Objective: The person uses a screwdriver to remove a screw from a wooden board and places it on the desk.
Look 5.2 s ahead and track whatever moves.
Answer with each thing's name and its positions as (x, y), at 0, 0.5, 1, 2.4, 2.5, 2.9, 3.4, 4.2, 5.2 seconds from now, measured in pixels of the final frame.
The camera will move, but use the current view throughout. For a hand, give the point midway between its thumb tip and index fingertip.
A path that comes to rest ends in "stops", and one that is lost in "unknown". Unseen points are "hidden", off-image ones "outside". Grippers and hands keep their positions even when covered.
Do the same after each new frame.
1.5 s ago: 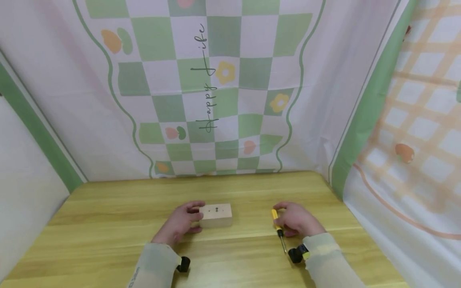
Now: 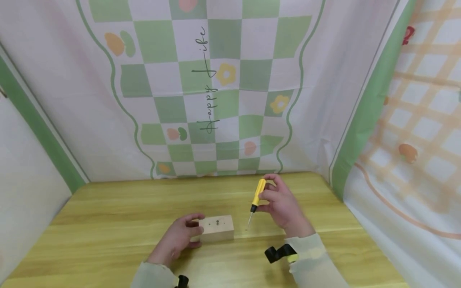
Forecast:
yellow-handled screwdriver: (256, 202) (236, 199) (225, 201) (219, 202) (218, 202) (218, 202) (217, 204) (220, 195) (221, 197)
right hand: (270, 188) (251, 187) (238, 191) (226, 193) (226, 191) (225, 190) (224, 194) (226, 188) (226, 187)

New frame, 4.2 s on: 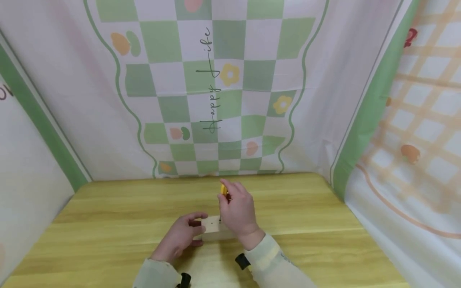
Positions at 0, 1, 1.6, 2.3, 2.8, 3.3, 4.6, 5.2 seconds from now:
yellow-handled screwdriver: (223, 194) (223, 196) (222, 195) (223, 206) (222, 197) (219, 197) (221, 205) (223, 204)
right hand: (228, 187) (229, 186) (228, 188) (228, 197) (228, 189) (223, 191) (226, 193) (228, 189)

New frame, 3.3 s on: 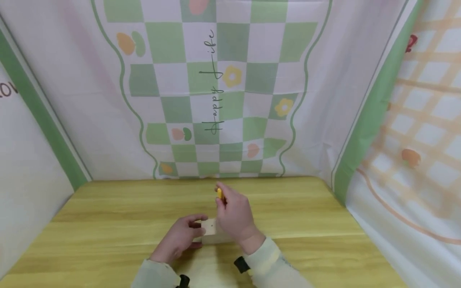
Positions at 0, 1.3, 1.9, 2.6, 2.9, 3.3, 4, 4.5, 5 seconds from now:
yellow-handled screwdriver: (220, 197) (222, 205) (224, 204) (223, 204) (222, 205) (224, 205) (220, 206) (220, 197) (221, 202)

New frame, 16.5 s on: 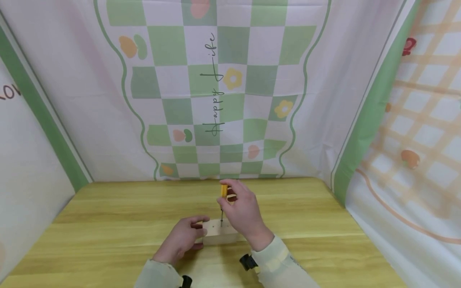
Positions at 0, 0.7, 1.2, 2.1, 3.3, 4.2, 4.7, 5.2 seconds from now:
right hand: (229, 190) (229, 190) (227, 189) (230, 188) (231, 187) (235, 186) stops

